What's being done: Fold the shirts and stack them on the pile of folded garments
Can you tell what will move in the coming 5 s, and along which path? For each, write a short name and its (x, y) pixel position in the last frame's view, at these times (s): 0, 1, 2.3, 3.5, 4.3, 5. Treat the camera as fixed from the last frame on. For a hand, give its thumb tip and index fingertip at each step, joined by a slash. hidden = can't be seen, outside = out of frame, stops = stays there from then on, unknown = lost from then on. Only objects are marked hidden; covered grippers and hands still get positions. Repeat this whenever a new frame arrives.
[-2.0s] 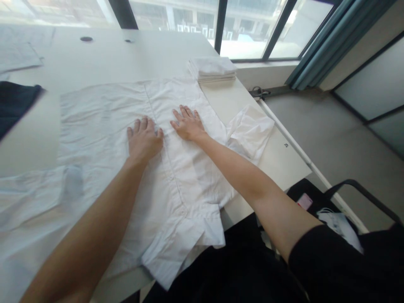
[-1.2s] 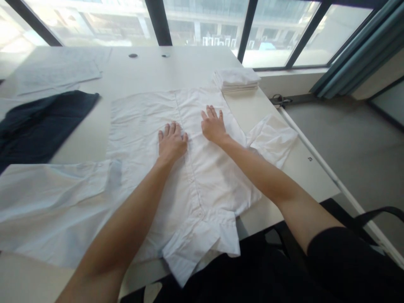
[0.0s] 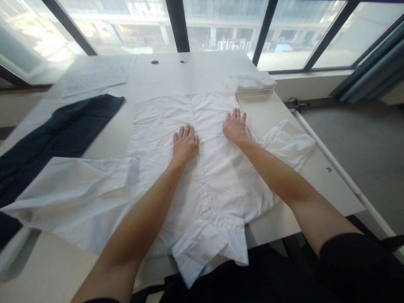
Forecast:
right hand: (222, 121)/(226, 112) (217, 121)/(219, 111) (197, 129)/(194, 121) unknown

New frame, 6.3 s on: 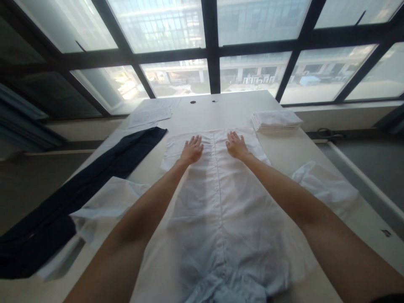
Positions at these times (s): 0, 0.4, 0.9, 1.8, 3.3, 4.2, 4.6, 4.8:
left hand: (202, 146)/(201, 138) (206, 143)/(204, 137) (190, 138)/(186, 133) (199, 197)/(198, 182) (220, 189)/(218, 175) (220, 189)/(218, 175) unknown
right hand: (228, 143)/(228, 135) (224, 141)/(224, 134) (236, 134)/(238, 128) (236, 187)/(236, 172) (245, 184)/(244, 171) (300, 202)/(301, 192) (296, 203)/(298, 193) (299, 201)/(306, 209)

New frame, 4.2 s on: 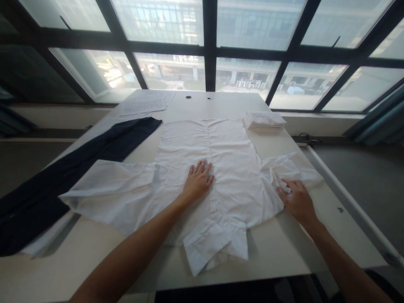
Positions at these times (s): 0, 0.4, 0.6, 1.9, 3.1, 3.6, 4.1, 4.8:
right hand: (279, 187)/(281, 179) (276, 188)/(278, 180) (278, 185)/(283, 193) (268, 170)/(261, 166) (268, 199)/(263, 182) (248, 158)/(249, 159) (254, 156)/(253, 158) (257, 156)/(254, 156)

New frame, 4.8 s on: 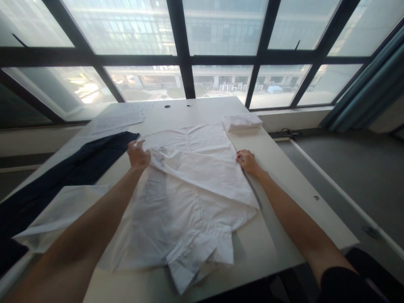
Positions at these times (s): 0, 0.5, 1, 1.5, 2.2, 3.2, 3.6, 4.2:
left hand: (155, 149)/(151, 140) (212, 178)/(215, 167) (212, 178)/(214, 167) (181, 159)/(180, 151) (175, 156)/(172, 148) stops
right hand: (238, 158)/(236, 159) (232, 185)/(233, 171) (227, 167)/(230, 158) (232, 167)/(235, 157) (223, 187)/(219, 174) (228, 166)/(230, 157) (240, 168)/(246, 159) (205, 159)/(208, 151)

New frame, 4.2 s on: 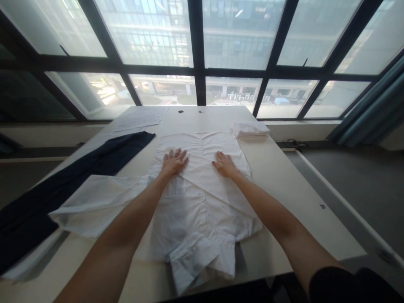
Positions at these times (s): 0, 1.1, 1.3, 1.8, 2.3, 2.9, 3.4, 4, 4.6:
right hand: (215, 161)/(217, 154) (238, 158)/(239, 150) (230, 180)/(224, 171) (252, 202)/(244, 189) (229, 212)/(221, 198) (225, 174)/(224, 165) (226, 173)/(228, 164) stops

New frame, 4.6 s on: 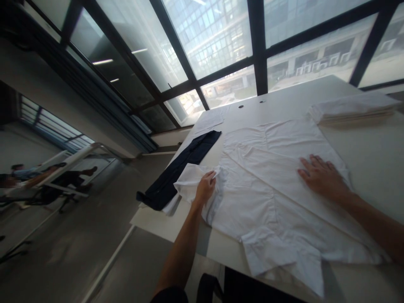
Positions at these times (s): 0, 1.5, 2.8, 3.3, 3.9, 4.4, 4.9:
left hand: (215, 179)/(217, 172) (260, 201)/(265, 185) (211, 216)/(218, 201) (209, 191)/(212, 183) (216, 172)/(219, 167) (217, 220)/(214, 214) (213, 201)/(220, 196)
right hand: (301, 170)/(302, 160) (274, 186)/(269, 178) (307, 128)/(312, 121) (296, 112)/(298, 105) (290, 104)/(288, 97) (291, 129)/(295, 124) (289, 140)/(289, 133)

